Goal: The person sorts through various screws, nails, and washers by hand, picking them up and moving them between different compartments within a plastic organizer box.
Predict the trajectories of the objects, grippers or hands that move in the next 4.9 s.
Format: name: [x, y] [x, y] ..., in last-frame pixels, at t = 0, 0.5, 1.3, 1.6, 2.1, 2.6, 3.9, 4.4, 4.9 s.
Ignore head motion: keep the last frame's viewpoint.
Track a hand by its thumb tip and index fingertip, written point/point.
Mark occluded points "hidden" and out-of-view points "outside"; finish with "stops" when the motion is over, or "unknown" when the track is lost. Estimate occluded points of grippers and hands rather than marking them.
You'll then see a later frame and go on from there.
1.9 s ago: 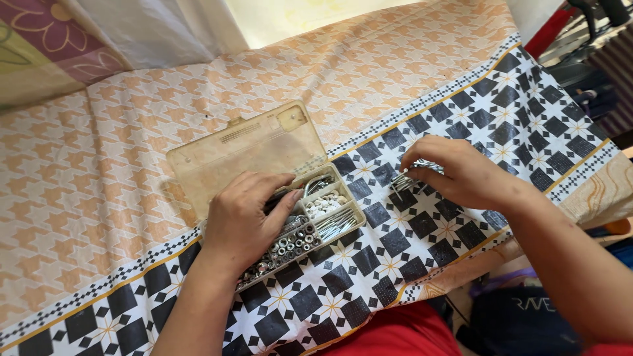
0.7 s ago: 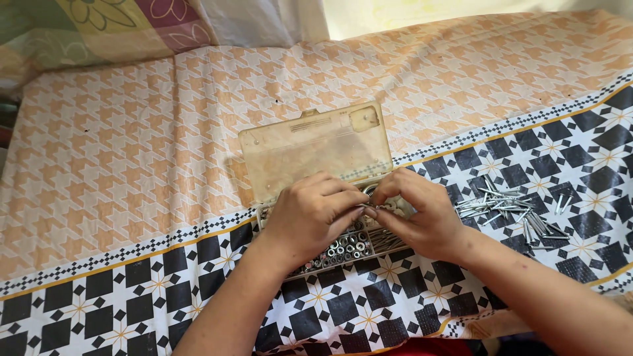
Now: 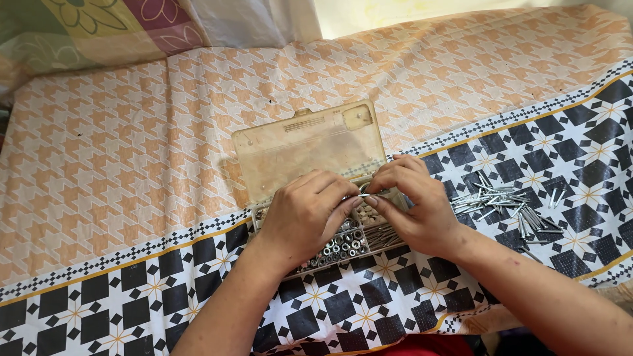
silver nail: [363, 196] [367, 199] [388, 216] [393, 237] [384, 238] [380, 239] hidden hidden hidden
silver nail: hidden hidden hidden hidden hidden hidden hidden [456, 205] [395, 184]
left hand: [357, 201]/[351, 192] [364, 207]/[359, 197] [347, 183]/[333, 159] [348, 183]/[335, 163] [349, 187]/[338, 168] [350, 189]/[341, 174] [352, 189]/[345, 175] [353, 190]/[345, 176] [365, 207]/[353, 182]
right hand: [370, 200]/[374, 191] [369, 207]/[370, 195] [395, 222]/[391, 215] [399, 239]/[396, 238] [396, 242]/[398, 235] [399, 241]/[393, 237] [456, 211]/[444, 203] [459, 208]/[453, 199] [406, 195]/[392, 178]

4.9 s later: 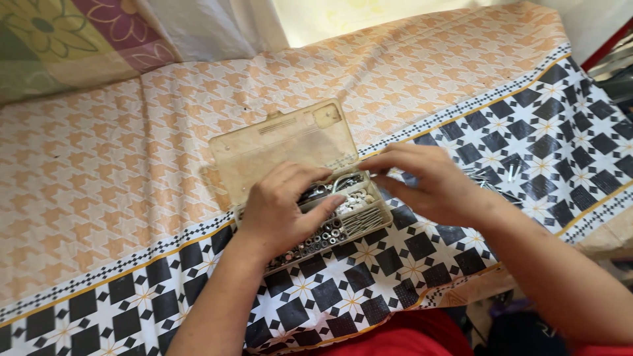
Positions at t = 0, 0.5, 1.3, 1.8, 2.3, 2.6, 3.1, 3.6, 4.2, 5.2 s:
silver nail: [368, 174] [331, 187] [329, 190] [332, 187] [335, 180] [330, 181] [331, 182] [333, 187] [331, 182] [379, 192]
left hand: [340, 198]/[327, 176] [328, 195]/[326, 188] [325, 196]/[328, 186] [334, 198]/[324, 181] [331, 188]/[323, 173] [328, 185]/[325, 174] [325, 189]/[326, 175] [329, 193]/[333, 180] [327, 187]/[322, 175] [327, 186]/[322, 177]
right hand: [379, 184]/[364, 169] [335, 194]/[332, 169] [333, 198]/[331, 170] [336, 187]/[337, 178] [340, 185]/[333, 174] [335, 186]/[334, 177] [336, 188]/[339, 178] [335, 192]/[343, 184] [339, 189]/[337, 180] [385, 200]/[370, 182]

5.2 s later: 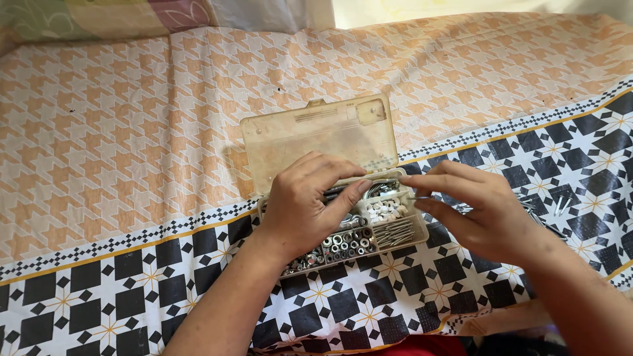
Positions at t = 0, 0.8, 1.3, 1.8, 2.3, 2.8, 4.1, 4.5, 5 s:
silver nail: [415, 198] [398, 230] [393, 232] [392, 234] [393, 232] hidden hidden hidden hidden
silver nail: hidden hidden hidden hidden hidden hidden [386, 190] [361, 186] [365, 185]
left hand: [367, 185]/[361, 175] [368, 189]/[362, 177] [368, 189]/[362, 176] [369, 191]/[362, 177] [366, 190]/[362, 178] [365, 187]/[360, 178] [367, 199]/[359, 180] [353, 192]/[362, 177] [355, 191]/[362, 178]
right hand: [420, 207]/[407, 186] [408, 231]/[402, 231] [404, 234]/[403, 231] [402, 233]/[406, 233] [417, 218]/[393, 226] [479, 217]/[462, 188] [390, 199]/[385, 188] [366, 193]/[368, 179] [366, 192]/[367, 180]

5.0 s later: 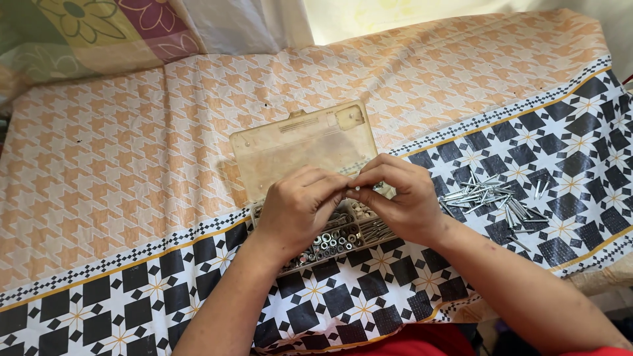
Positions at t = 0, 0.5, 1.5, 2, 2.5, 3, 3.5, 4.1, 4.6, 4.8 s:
silver nail: [351, 188] [349, 185] [350, 181] [352, 182] [355, 182] [379, 198] [384, 222] [383, 228] stops
left hand: [342, 194]/[347, 181] [341, 191]/[342, 176] [342, 191]/[346, 178] [343, 187]/[343, 178] [350, 187]/[339, 176] [342, 178]/[334, 169] [343, 178]/[336, 172] [349, 183]/[344, 174] stops
right hand: [353, 194]/[353, 183] [354, 191]/[364, 183] [357, 184]/[360, 176] [359, 187]/[363, 181] [363, 182]/[353, 167] [386, 203]/[391, 202] [390, 227]/[385, 218] [402, 235]/[399, 234] [401, 228]/[403, 230] [403, 227]/[402, 230]

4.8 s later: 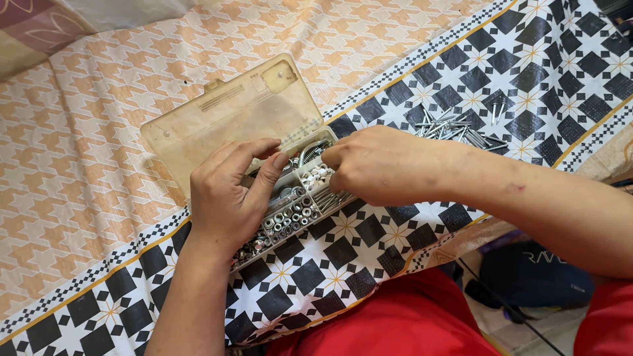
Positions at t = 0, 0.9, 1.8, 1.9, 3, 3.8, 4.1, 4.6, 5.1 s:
silver nail: hidden hidden hidden hidden hidden [431, 138] [420, 134] [290, 148] [271, 160]
left hand: [283, 153]/[276, 143] [285, 156]/[277, 147] [284, 160]/[276, 150] [282, 160]/[275, 150] [282, 163]/[276, 151] [282, 164]/[274, 152] [281, 164]/[274, 152] [266, 166]/[263, 149] [268, 169]/[259, 154]
right hand: [351, 185]/[350, 188] [393, 155]/[370, 115] [470, 125]/[461, 100] [490, 129]/[488, 106] [424, 148]/[421, 137] [435, 144]/[435, 134] [423, 140]/[424, 132] [299, 156]/[280, 135] [290, 164]/[264, 128]

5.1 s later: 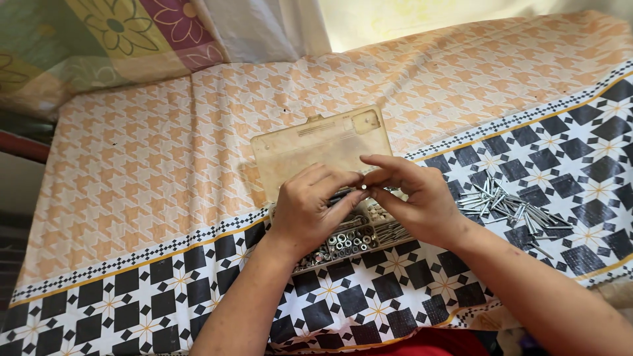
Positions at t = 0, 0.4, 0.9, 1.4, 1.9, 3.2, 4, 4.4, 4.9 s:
silver nail: [363, 187] [363, 188] [363, 192] [365, 191] [360, 184] [362, 184] [362, 187] [391, 183] [408, 218]
right hand: [374, 194]/[363, 159] [371, 196]/[366, 157] [370, 194]/[360, 162] [366, 198]/[360, 170] [371, 187]/[363, 176] [366, 198]/[360, 185] [369, 188]/[365, 173] [400, 190]/[394, 178] [411, 226]/[408, 221]

